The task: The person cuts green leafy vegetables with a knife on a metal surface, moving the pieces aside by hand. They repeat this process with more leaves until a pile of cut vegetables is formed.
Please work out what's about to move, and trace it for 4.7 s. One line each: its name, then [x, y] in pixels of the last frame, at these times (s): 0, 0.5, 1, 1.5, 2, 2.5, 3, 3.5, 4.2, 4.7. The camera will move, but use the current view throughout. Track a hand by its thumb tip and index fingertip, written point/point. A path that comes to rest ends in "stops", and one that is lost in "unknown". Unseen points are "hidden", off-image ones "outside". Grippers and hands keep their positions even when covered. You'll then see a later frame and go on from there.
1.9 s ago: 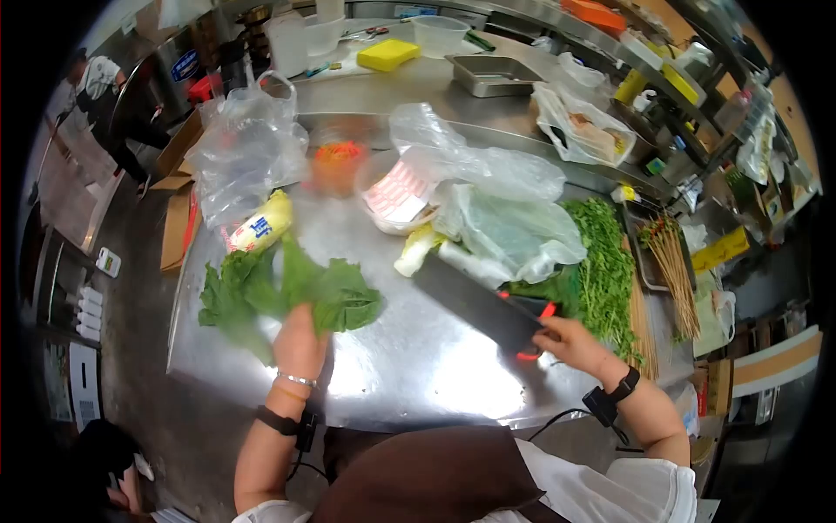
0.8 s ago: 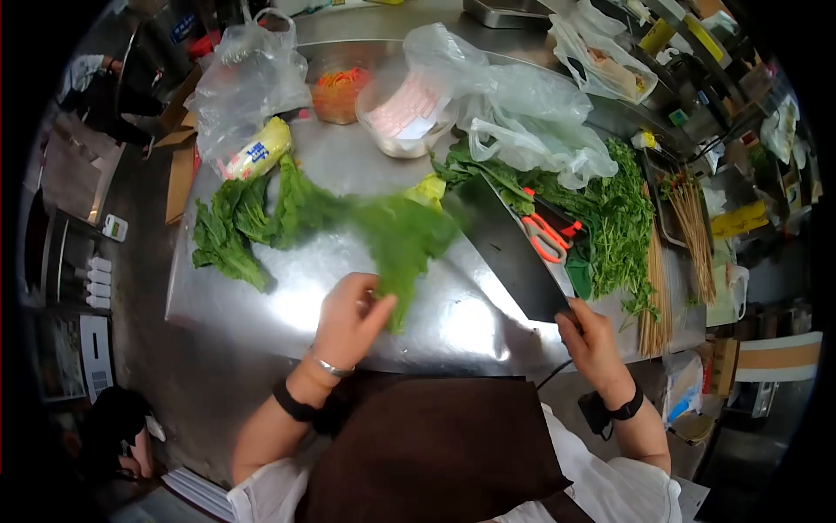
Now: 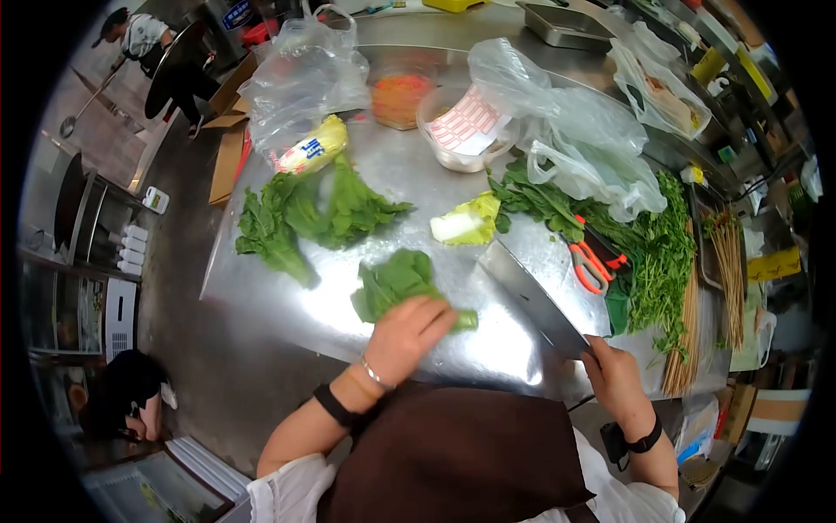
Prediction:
steel cleaver: [533, 298] [516, 296] [432, 308] [446, 298] [438, 300] [442, 296] [455, 307] [469, 281] [429, 293] [422, 291]
left hand: [436, 332]/[454, 313] [420, 340]/[430, 324] [418, 342]/[426, 328] [419, 334]/[428, 318] [417, 333]/[427, 319] [416, 331]/[426, 320] [412, 329]/[422, 315] [408, 326]/[419, 313] stops
right hand: [584, 357]/[585, 339] [577, 372]/[575, 352] [530, 356]/[519, 336] [534, 360]/[525, 334] [526, 348]/[516, 325] [527, 337]/[513, 314] [560, 354]/[546, 332] [557, 345]/[547, 320] [518, 335]/[506, 316] [515, 320]/[501, 304]

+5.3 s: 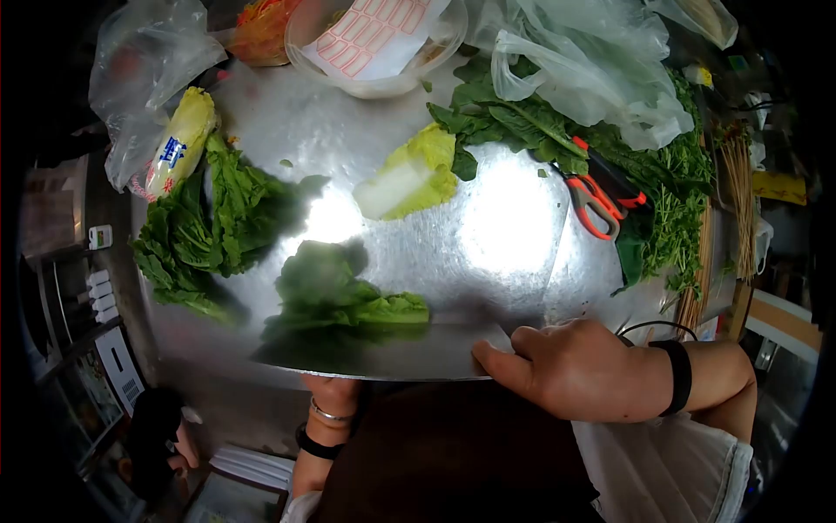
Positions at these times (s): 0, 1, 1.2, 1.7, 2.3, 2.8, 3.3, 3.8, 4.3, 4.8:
steel cleaver: [379, 353] [355, 346] [320, 328] [378, 321] [371, 355] [370, 353] [370, 363] [349, 371] [368, 363] [497, 293]
leafy green stalk: [337, 294] [336, 294] [330, 288] [338, 343] [335, 344] [334, 337] [351, 334] [352, 341] [353, 340] [352, 355]
left hand: [346, 345]/[341, 326] [352, 336]/[352, 325] [361, 340]/[367, 330] [364, 368]/[366, 358] [361, 363]/[363, 358] [359, 364]/[361, 357] [360, 356]/[359, 352] [359, 360]/[363, 356] [368, 363]/[372, 358] [372, 364]/[389, 353]
right hand: [522, 368]/[498, 351] [488, 358]/[466, 343] [449, 344]/[435, 331] [516, 391]/[515, 377] [487, 400]/[482, 384] [496, 395]/[481, 378] [492, 398]/[472, 381] [475, 399]/[461, 387] [483, 396]/[477, 376] [574, 392]/[584, 375]

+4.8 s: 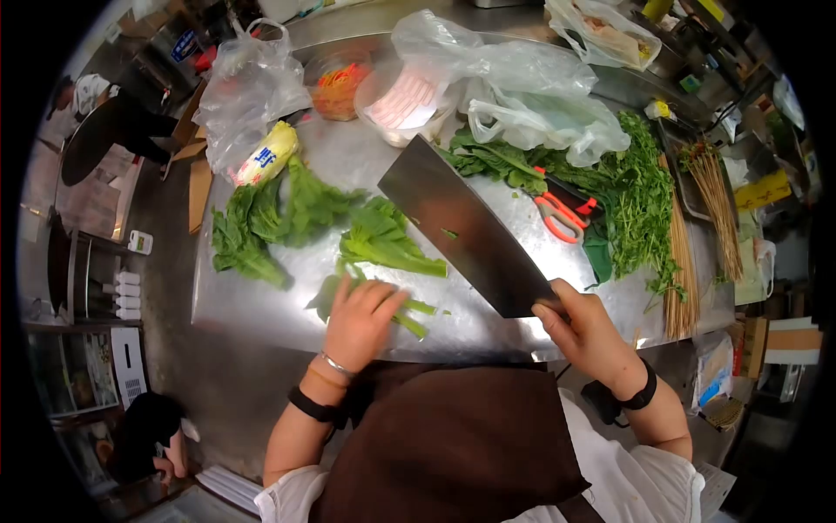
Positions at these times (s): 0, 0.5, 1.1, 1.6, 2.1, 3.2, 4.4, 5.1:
steel cleaver: [465, 230] [458, 228] [432, 268] [428, 273] [429, 273] [398, 266] [500, 246] [521, 231]
leafy green stalk: [370, 301] [384, 237] [398, 276] [402, 267] [402, 266] [397, 263] [324, 260] [406, 171]
left hand: [383, 313]/[397, 302] [406, 269]/[415, 250] [407, 307]/[414, 293] [409, 302]/[413, 290] [408, 301]/[414, 289] [405, 303]/[412, 294] [318, 311]/[329, 300] [373, 208]/[387, 194]
right hand: [535, 316]/[541, 301] [533, 306]/[540, 297] [520, 325]/[520, 311] [513, 318]/[506, 301] [513, 314]/[512, 301] [480, 307]/[478, 296] [550, 318]/[554, 318] [562, 305]/[562, 303]

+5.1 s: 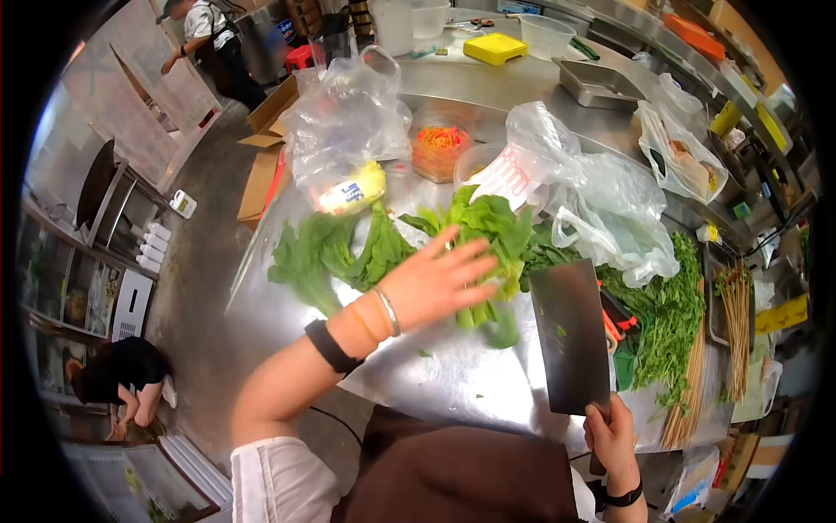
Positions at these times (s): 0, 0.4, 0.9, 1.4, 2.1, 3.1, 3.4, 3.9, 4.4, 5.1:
steel cleaver: [571, 337] [563, 333] [554, 349] [498, 360] [466, 361] [459, 363] [459, 374] [453, 372] [457, 365] [489, 362]
leafy green stalk: [388, 246] [393, 258] [434, 355] [441, 359] [438, 352] [442, 350] [438, 351] [434, 350] [438, 352] [433, 363]
left hand: [459, 290]/[476, 283] [389, 233]/[368, 212] [449, 382]/[478, 373] [432, 394]/[440, 388] [439, 378]/[447, 370] [438, 374]/[446, 367] [429, 374]/[434, 364] [430, 376]/[439, 369] [436, 373]/[441, 371] [437, 385]/[447, 377]
right hand: [587, 408]/[587, 405] [583, 405]/[584, 406] [576, 422]/[580, 426] [554, 432]/[558, 420] [533, 415]/[532, 401] [544, 406]/[532, 389] [539, 414]/[528, 397] [544, 412]/[532, 396] [539, 404]/[527, 384] [535, 400]/[543, 393]

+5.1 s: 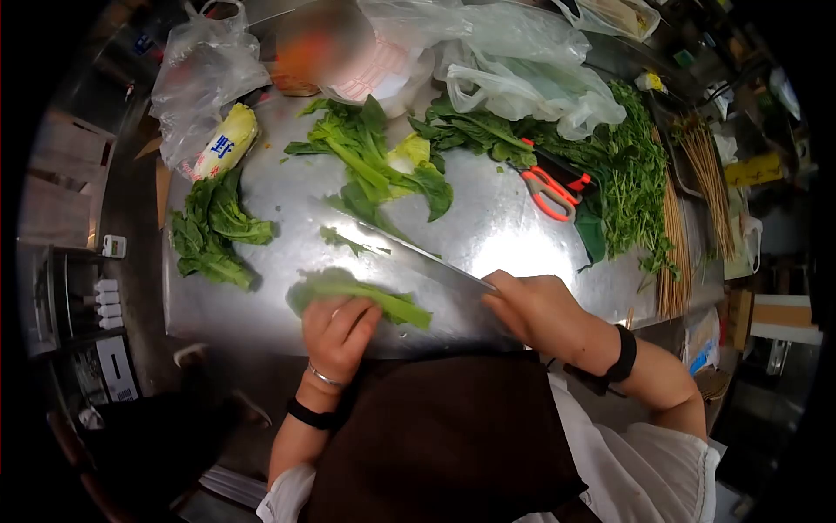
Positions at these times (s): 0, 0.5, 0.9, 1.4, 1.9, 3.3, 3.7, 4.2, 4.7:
steel cleaver: [415, 272] [381, 293] [378, 293] [383, 304] [383, 299] [466, 222] [427, 237] [411, 255] [416, 272]
leafy green stalk: [355, 294] [350, 294] [349, 294] [356, 292] [358, 293] [375, 224] [394, 264] [388, 257] [388, 253]
left hand: [368, 317]/[374, 306] [365, 312]/[368, 304] [368, 311]/[367, 305] [375, 312]/[370, 303] [386, 315]/[370, 304] [392, 249]/[403, 229] [394, 286]/[402, 277] stops
right hand: [489, 302]/[496, 291] [478, 340]/[481, 326] [473, 344]/[476, 332] [470, 348]/[468, 336] [465, 346]/[470, 332] [539, 302]/[547, 295] [514, 311]/[523, 301] [503, 317]/[509, 305] [513, 324]/[502, 305]

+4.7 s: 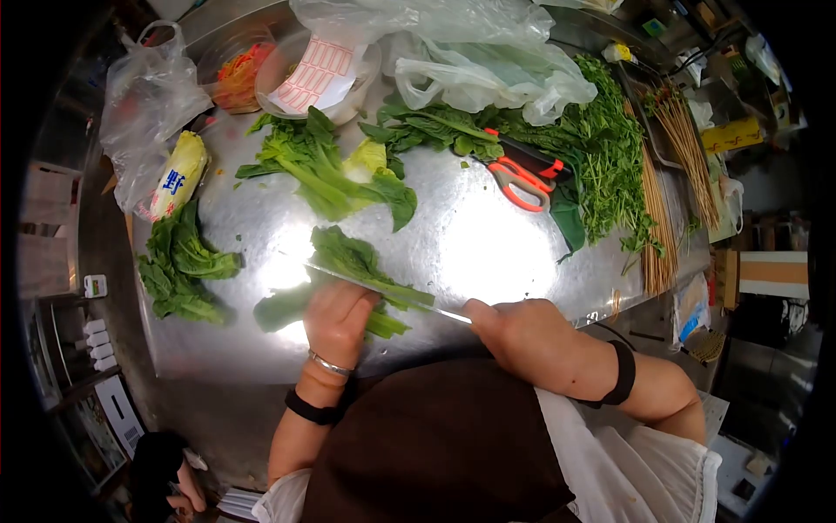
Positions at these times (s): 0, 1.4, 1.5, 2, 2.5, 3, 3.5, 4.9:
steel cleaver: [385, 292] [482, 234] [479, 232] [421, 244] [400, 260] [342, 287] [400, 274] [362, 274]
leafy green stalk: [311, 162] [295, 200] [282, 186] stops
leafy green stalk: [355, 272] [305, 228] [253, 221] stops
leafy green stalk: [175, 278] [175, 278] [175, 278] [193, 339] [294, 315] [302, 310] [305, 315] [308, 306]
left hand: [369, 303]/[372, 298] [297, 238]/[317, 205] [253, 257]/[264, 232] [253, 366]/[250, 351] [331, 361]/[326, 347] [332, 336]/[326, 323] [331, 348]/[331, 336] [336, 334]/[326, 316]
right hand: [493, 334]/[480, 316] [540, 322]/[545, 317] [538, 321]/[543, 317] [499, 333]/[510, 330] [496, 344]/[507, 332] [465, 357]/[469, 345] [493, 326]/[489, 309] [462, 335]/[474, 327]

